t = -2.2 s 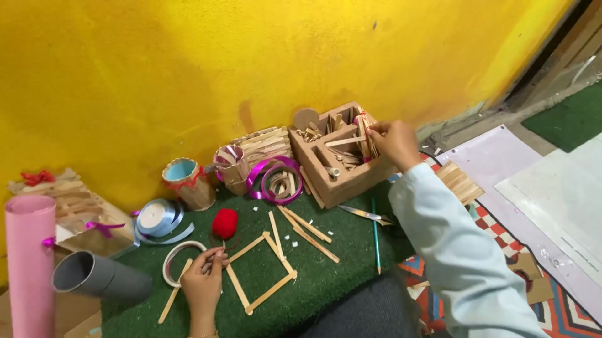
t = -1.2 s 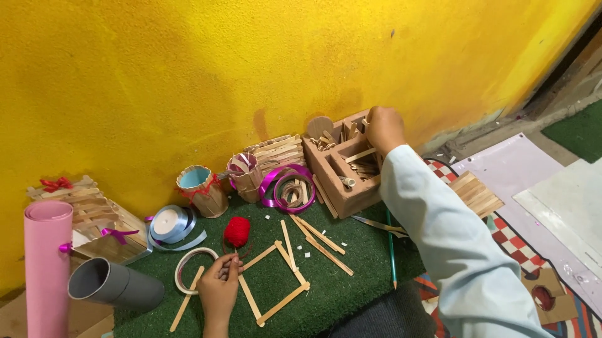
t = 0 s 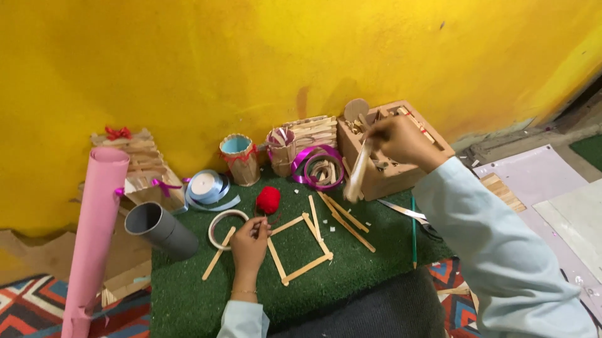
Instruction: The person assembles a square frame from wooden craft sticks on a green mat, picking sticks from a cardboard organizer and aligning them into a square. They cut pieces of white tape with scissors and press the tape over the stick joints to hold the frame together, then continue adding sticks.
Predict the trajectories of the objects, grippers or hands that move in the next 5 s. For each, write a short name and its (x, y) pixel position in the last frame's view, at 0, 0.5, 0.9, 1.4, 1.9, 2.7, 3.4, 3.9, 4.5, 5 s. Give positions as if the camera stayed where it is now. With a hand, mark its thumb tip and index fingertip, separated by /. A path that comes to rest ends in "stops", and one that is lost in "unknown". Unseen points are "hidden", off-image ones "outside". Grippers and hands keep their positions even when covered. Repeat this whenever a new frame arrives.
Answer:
bunch of wooden craft sticks: (358, 173) (328, 216) stops
pale wooden craft stick: hidden hidden (333, 225) (288, 244) (276, 253) (276, 252) (275, 254) (275, 254) (275, 254) (281, 249)
left hand: (264, 223)/(266, 221) (261, 222)/(264, 218) (269, 221)/(272, 217) (277, 234)/(277, 239) (248, 225)/(257, 231) (265, 234)/(263, 234) (260, 233)/(258, 230) stops
right hand: (369, 146)/(366, 141) (335, 198)/(332, 183) (322, 205)/(314, 205) (274, 222)/(270, 217) (270, 227)/(268, 221) (268, 227)/(263, 224) stops

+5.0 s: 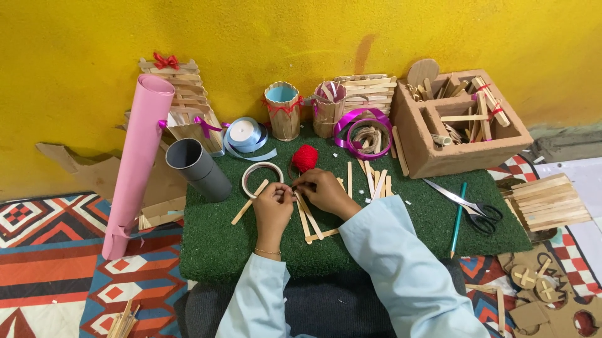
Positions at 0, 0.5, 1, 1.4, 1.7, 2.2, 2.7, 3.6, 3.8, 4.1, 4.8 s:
square craft stick frame: (325, 212) (325, 212) (325, 212) (325, 212) (325, 212) (325, 212) (325, 212) (327, 209) (327, 211) (328, 210) (339, 251)
bunch of wooden craft sticks: (380, 186) (380, 186) (380, 186) (380, 186) (380, 186) (380, 186) (389, 188) (396, 195) stops
pale wooden craft stick: (309, 215) (308, 216) (303, 216) (302, 217) (303, 216) (304, 216) (304, 216) (305, 215) (304, 218) (303, 216) (323, 252)
left hand: (288, 193)/(290, 191) (288, 194)/(290, 193) (291, 195)/(290, 191) (296, 195)/(290, 191) (292, 193)/(289, 192) (285, 187)/(285, 189) (285, 186)/(286, 188) (314, 238)/(310, 228) (320, 246)/(309, 230) (313, 242)/(309, 233) (316, 247)/(312, 237)
right hand: (300, 190)/(295, 185) (308, 206)/(304, 193) (307, 207)/(303, 198) (307, 206)/(303, 199) (306, 197)/(306, 193) (399, 175)/(399, 173) (381, 199)/(389, 191) (360, 228)/(357, 221) (362, 232)/(356, 226) (361, 233)/(356, 224) (373, 229)/(378, 221)

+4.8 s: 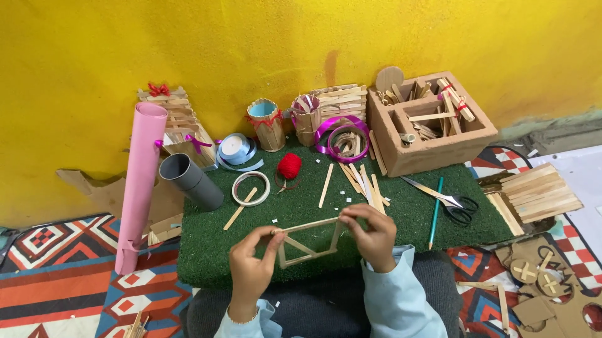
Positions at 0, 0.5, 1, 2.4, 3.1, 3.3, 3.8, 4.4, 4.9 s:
square craft stick frame: (309, 242) (305, 242) (305, 243) (299, 213) stops
bunch of wooden craft sticks: (373, 192) (373, 192) (373, 192) (373, 192) (373, 192) (373, 192) (372, 192) (382, 203) (383, 192)
pale wooden craft stick: (297, 245) (297, 243) (285, 250) (272, 227) (260, 215) (262, 213) (269, 218) (257, 220) (240, 229)
wooden craft stick: (325, 185) (325, 185) (325, 185) (325, 185) (325, 185) (325, 185) (334, 174) (342, 175) (342, 175)
left hand: (285, 238)/(282, 230) (269, 225)/(272, 221) (271, 224)/(276, 219) (273, 252)/(281, 244) (263, 242)/(266, 233) (268, 240)/(266, 229) (279, 240)/(273, 233) (262, 235)/(258, 234) (233, 238)/(239, 233)
right hand: (339, 221)/(342, 213) (330, 224)/(327, 205) (329, 225)/(327, 207) (327, 227)/(326, 229) (330, 227)/(324, 228) (333, 216)/(324, 212) (330, 195)/(337, 171) (341, 188)/(343, 180) (339, 189)/(337, 187)

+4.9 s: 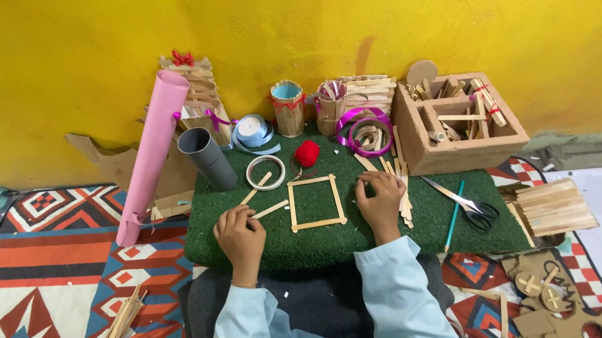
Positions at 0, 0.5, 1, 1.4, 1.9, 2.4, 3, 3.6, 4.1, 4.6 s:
white tape roll: (265, 173) (278, 166) (272, 166) stops
black-handled scissors: (464, 202) (464, 202) (464, 202) (464, 202) (464, 202) (464, 202) (460, 206) (436, 207) (299, 176) (292, 178)
pale wooden craft stick: (270, 209) (241, 178) stops
left hand: (248, 219)/(254, 215) (282, 176)/(280, 175) (288, 177)/(283, 173) (287, 178)/(285, 175) (282, 178)/(282, 176) (279, 174)/(282, 168) (283, 177)/(284, 170) (282, 177)/(279, 167) (268, 171)/(271, 165) (272, 175)/(270, 168)
right hand: (360, 181)/(358, 178) (342, 177)/(341, 173) (290, 174)/(287, 167) (289, 174)/(289, 166) (287, 176)/(286, 173) (309, 168)/(312, 163) (473, 225)/(482, 207) (439, 237)/(434, 203) (309, 198)/(305, 172) (309, 198)/(300, 175)

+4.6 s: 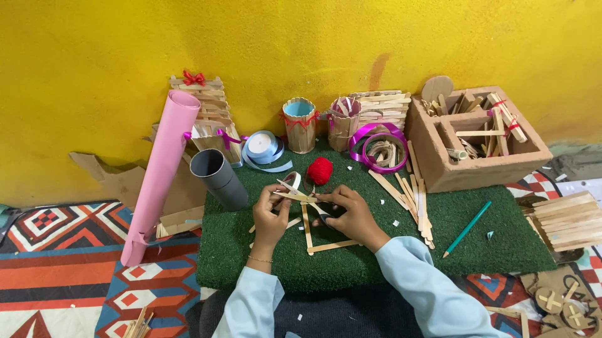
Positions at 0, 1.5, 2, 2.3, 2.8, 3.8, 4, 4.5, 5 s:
white tape roll: (288, 187) (286, 185) (282, 179) (299, 186) (303, 187) (275, 183) stops
black-handled scissors: (308, 199) (306, 200) (340, 190) (330, 190) (334, 189) (299, 178) (297, 176) (293, 179) (300, 176)
left hand: (288, 198)/(286, 190) (290, 197)/(291, 193) (286, 191)/(287, 183) (313, 205)/(309, 195) (316, 207)/(316, 199) (287, 201)/(294, 198) (290, 202)/(294, 198) (292, 204)/(293, 197) (288, 197)/(289, 189)
right hand: (326, 220)/(316, 197) (324, 221)/(318, 194) (327, 204)/(337, 180) (320, 210)/(326, 187) (322, 207)/(329, 187) (308, 201)/(305, 180) (306, 201)/(306, 183) (307, 197)/(307, 182) (318, 192)/(318, 172)

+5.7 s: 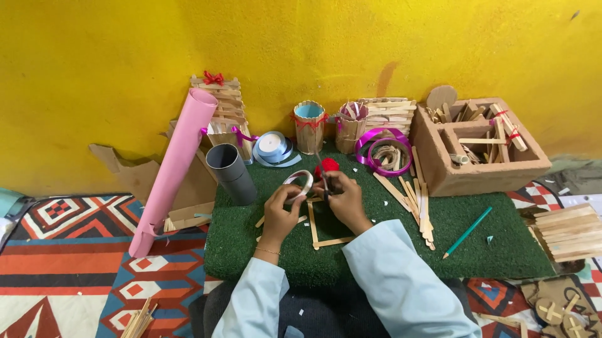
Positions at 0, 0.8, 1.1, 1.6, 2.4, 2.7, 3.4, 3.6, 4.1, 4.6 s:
white tape roll: (297, 186) (289, 180) (289, 181) (288, 181) (293, 183) (293, 184) (292, 184) (292, 182) (284, 183) (283, 181)
black-handled scissors: (324, 177) (325, 184) (306, 187) (302, 192) (302, 193) (302, 193) (304, 195) (306, 193) (316, 181) (316, 191)
left hand: (305, 194)/(301, 192) (296, 188)/(299, 187) (284, 186)/(289, 186) (280, 186)/(286, 188) (286, 186)/(292, 187) (288, 186)/(293, 187) (286, 187)/(291, 190) (289, 187)/(291, 186) (293, 191)/(274, 167) (295, 184)/(298, 177)
right hand: (314, 190)/(322, 175) (316, 192)/(327, 181) (302, 213)/(309, 186) (301, 218)/(307, 188) (300, 217)/(306, 189) (301, 216)/(306, 189) (315, 214)/(308, 192) (315, 211)/(310, 191) (321, 204)/(320, 174) (322, 205)/(311, 181)

